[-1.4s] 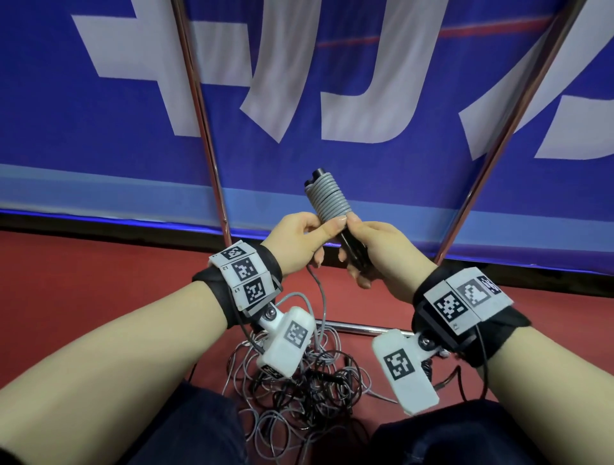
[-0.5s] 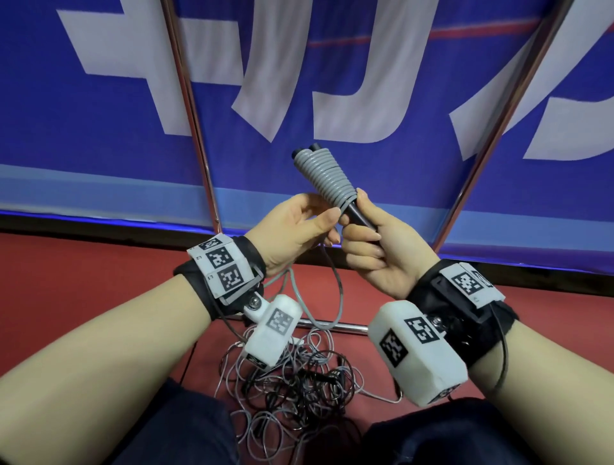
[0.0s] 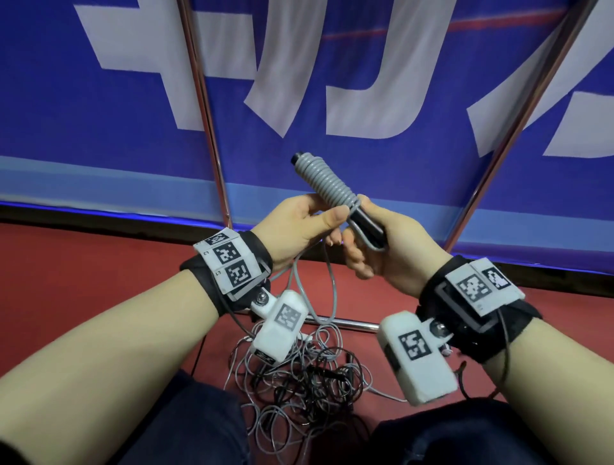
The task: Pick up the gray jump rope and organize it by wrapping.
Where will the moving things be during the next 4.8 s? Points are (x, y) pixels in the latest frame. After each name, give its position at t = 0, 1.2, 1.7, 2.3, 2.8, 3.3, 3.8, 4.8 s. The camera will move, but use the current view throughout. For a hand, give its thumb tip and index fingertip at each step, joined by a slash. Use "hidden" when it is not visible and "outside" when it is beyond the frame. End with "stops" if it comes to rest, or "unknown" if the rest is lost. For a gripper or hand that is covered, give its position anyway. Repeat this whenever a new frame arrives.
gray jump rope with black handles: (340, 197) (360, 180) (343, 200) (342, 272) (342, 247) (347, 237) (341, 231) (363, 224)
left hand: (354, 211)/(348, 214) (349, 204)/(357, 215) (334, 217)/(336, 213) (347, 264)/(322, 270) unknown
right hand: (355, 195)/(341, 244) (381, 185)/(358, 214) (353, 215)/(349, 251) (322, 294)/(346, 268) (317, 275)/(325, 223) (329, 258)/(323, 203) (314, 248)/(323, 213) (347, 231)/(350, 222)

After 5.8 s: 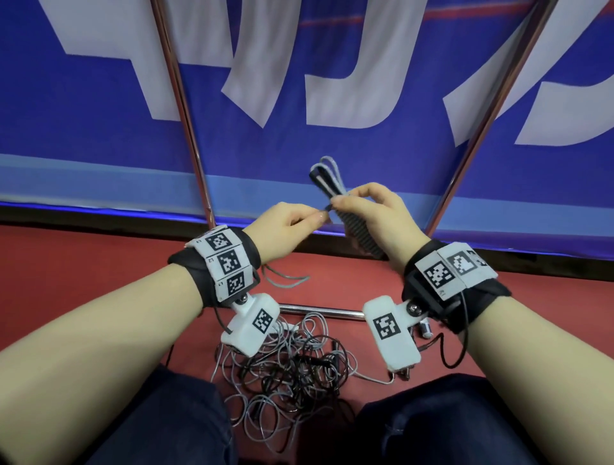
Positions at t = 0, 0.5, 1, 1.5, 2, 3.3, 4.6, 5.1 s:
gray jump rope with black handles: (351, 219) (339, 219) (313, 222) (338, 227) (335, 217) (338, 245) (331, 225) (315, 216)
left hand: (323, 213)/(319, 235) (321, 207)/(314, 228) (302, 197)/(288, 213) (320, 191)/(315, 226) (325, 202)/(304, 239) (321, 220)/(317, 232) (324, 212)/(308, 246) (306, 194)/(316, 225)
right hand: (332, 202)/(346, 200) (319, 227)/(326, 204) (302, 241)/(318, 234) (316, 206)/(326, 222) (318, 229)/(328, 210) (323, 248)/(319, 243) (323, 233)/(327, 208) (345, 250)/(330, 220)

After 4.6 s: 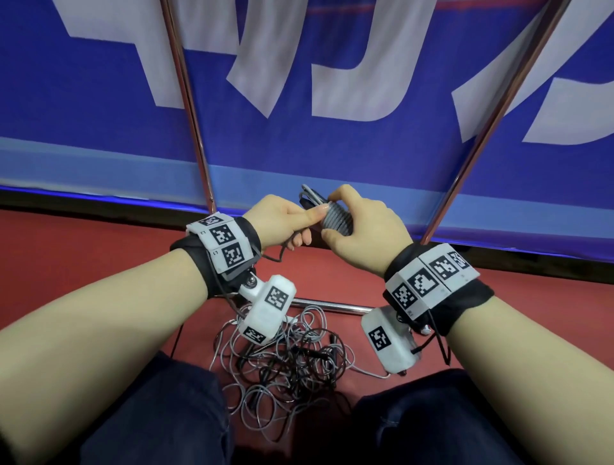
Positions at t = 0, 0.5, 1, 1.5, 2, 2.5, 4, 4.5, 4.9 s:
gray jump rope with black handles: (334, 218) (318, 207) (338, 240) (339, 221) (338, 210) (316, 212) (324, 222) (328, 225) (346, 212)
left hand: (327, 204)/(310, 238) (310, 186)/(319, 217) (322, 203)/(314, 225) (327, 186)/(318, 222) (322, 208)/(318, 225) (316, 196)/(313, 217) (332, 209)/(324, 244) (308, 208)/(312, 234) (329, 177)/(349, 192)
right hand: (325, 225)/(330, 200) (347, 243)/(333, 212) (316, 217)/(313, 237) (332, 186)/(332, 220) (324, 204)/(350, 222) (310, 226)/(334, 222) (315, 231)/(329, 209) (311, 232)/(326, 211) (315, 205)/(338, 210)

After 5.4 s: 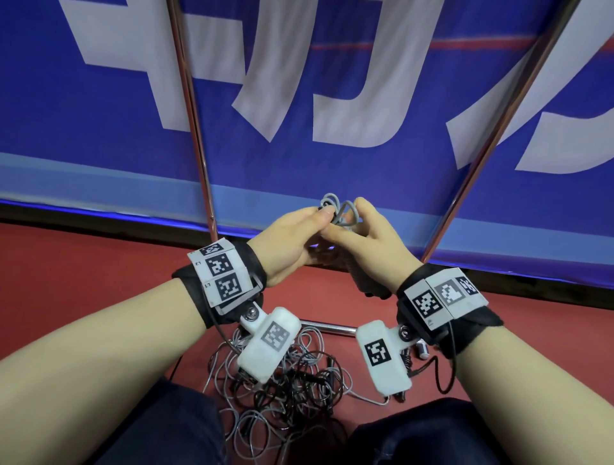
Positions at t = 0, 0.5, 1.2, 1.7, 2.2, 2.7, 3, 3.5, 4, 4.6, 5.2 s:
gray jump rope with black handles: (351, 240) (347, 242) (339, 210) (331, 204) (329, 191) (319, 199) (324, 209) (322, 221) (321, 238) (322, 256) (326, 257)
left hand: (330, 211)/(354, 221) (326, 204)/(341, 216) (325, 184)/(336, 184) (339, 215)/(331, 192) (340, 196)/(332, 182) (321, 185)/(302, 176) (324, 190)/(311, 179) (319, 197)/(312, 183) (326, 214)/(317, 200) (335, 231)/(323, 210) (331, 217)/(328, 206)
right hand: (314, 227)/(345, 230) (321, 207)/(333, 223) (336, 184)/(327, 183) (337, 191)/(342, 228) (347, 182)/(335, 190) (340, 169)/(345, 164) (338, 174)/(327, 179) (328, 197)/(323, 200) (329, 204)/(326, 208) (332, 221)/(346, 215) (319, 213)/(301, 216)

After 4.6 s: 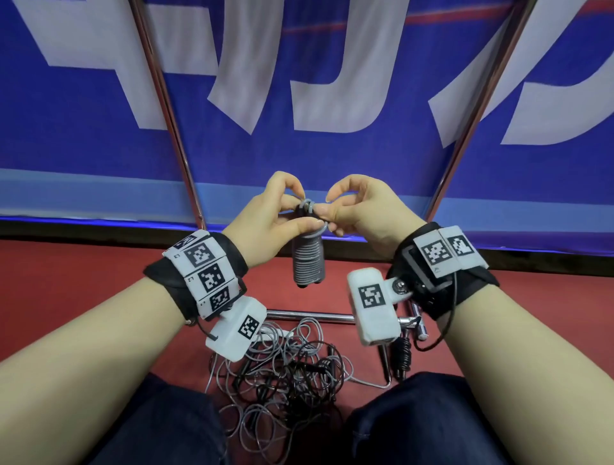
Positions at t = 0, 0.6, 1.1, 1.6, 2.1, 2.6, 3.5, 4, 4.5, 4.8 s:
gray jump rope with black handles: (308, 246) (312, 247) (315, 235) (328, 233) (337, 230) (321, 235) (334, 234) (330, 239) (341, 235) (342, 237)
left hand: (318, 220)/(304, 200) (313, 205)/(310, 195) (305, 179)/(312, 176) (293, 176)/(318, 181) (310, 182)/(330, 184) (311, 177)/(324, 179) (328, 200)/(322, 182) (315, 192)/(313, 183) (312, 203)/(323, 185) (308, 196)/(323, 183)
right hand: (315, 210)/(329, 202) (301, 202)/(284, 207) (303, 184)/(295, 190) (312, 173)/(297, 181) (324, 170)/(314, 173) (317, 174)/(296, 182) (322, 182)/(326, 195) (318, 202)/(322, 197) (318, 199)/(332, 202) (317, 199)/(333, 205)

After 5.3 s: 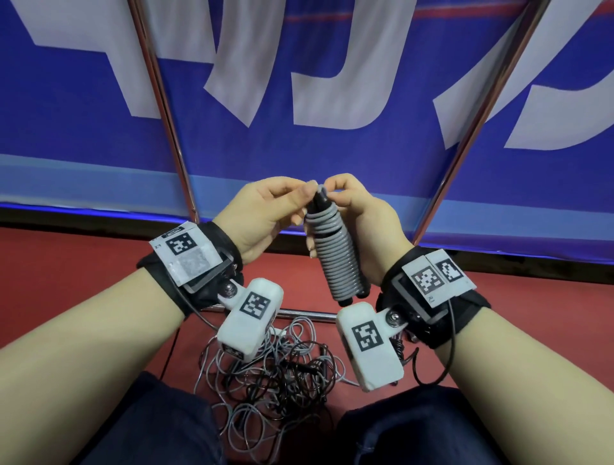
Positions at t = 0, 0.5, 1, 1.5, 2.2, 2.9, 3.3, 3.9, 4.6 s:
gray jump rope with black handles: (335, 247) (345, 246) (339, 253) (333, 240) (338, 249) (352, 289) (315, 283) (296, 219) outside
left hand: (311, 183)/(320, 194) (326, 200)/(327, 209) (318, 212)/(319, 215) (302, 200)/(300, 210) (300, 210)/(297, 217) (279, 231)/(278, 239) (290, 218)/(307, 208) (273, 162)/(285, 154) outside
right hand: (322, 201)/(325, 194) (333, 196)/(315, 200) (333, 189)/(297, 201) (322, 184)/(317, 211) (318, 193)/(323, 208) (320, 288)/(308, 285) (310, 219)/(295, 242) (294, 167)/(290, 175) outside

